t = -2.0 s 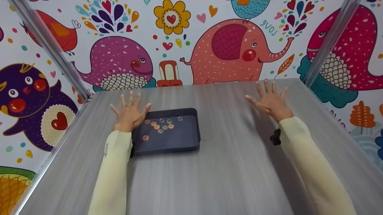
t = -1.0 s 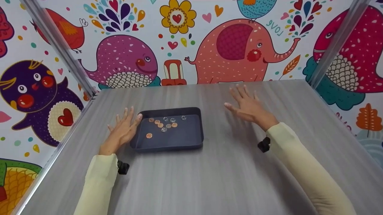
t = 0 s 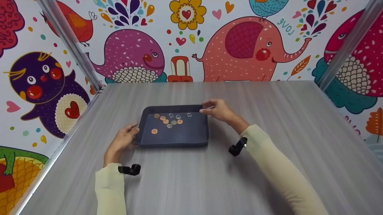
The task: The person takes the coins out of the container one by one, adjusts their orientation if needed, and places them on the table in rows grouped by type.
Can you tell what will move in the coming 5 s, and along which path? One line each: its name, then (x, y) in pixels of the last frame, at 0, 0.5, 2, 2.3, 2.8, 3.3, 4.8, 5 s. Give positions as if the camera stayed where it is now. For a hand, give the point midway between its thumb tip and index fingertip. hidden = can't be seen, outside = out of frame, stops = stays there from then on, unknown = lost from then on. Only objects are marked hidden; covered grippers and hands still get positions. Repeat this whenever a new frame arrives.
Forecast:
copper coin: (180, 122) (180, 122) (179, 123) (179, 123) hidden hidden (188, 113) (193, 111)
right hand: (200, 111) (188, 114) (178, 125) (178, 126) (179, 124) (178, 125) (187, 117) (192, 116)

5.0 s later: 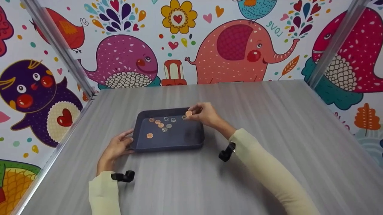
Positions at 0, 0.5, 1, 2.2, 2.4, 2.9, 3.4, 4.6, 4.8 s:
copper coin: (189, 113) (207, 108) (225, 108) (227, 115) stops
right hand: (187, 118) (206, 112) (224, 112) (226, 117) (225, 117) (225, 116) (212, 109) (185, 119) (184, 118)

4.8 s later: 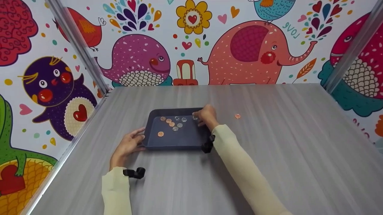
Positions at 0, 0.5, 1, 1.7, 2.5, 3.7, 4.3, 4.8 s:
silver coin: (195, 118) hidden hidden hidden (191, 120) (197, 113) (223, 114) (237, 115)
right hand: (195, 118) (195, 120) (196, 120) (194, 122) (190, 122) (196, 118) (221, 119) (234, 120)

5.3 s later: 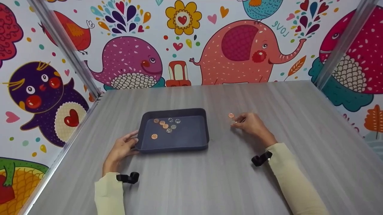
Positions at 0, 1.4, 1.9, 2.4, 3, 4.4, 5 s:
right hand: (233, 127) (221, 121) (200, 126) (182, 128) (173, 131) (167, 136) (168, 137)

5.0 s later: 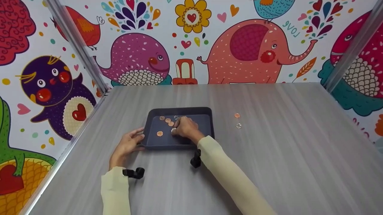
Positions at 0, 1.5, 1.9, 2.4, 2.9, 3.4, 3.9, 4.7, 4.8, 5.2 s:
silver coin: (174, 130) (178, 125) (185, 121) (207, 118) (238, 109) (252, 112) (249, 124) stops
right hand: (173, 134) (176, 130) (182, 127) (205, 122) (235, 113) (249, 116) (248, 125) (245, 128) stops

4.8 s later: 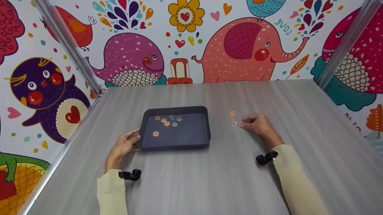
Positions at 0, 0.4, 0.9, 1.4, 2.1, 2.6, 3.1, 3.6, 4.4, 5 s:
right hand: (241, 126) (241, 126) (233, 119) (215, 119) (184, 122) (171, 128) (159, 133) (153, 134) (152, 137) (155, 138)

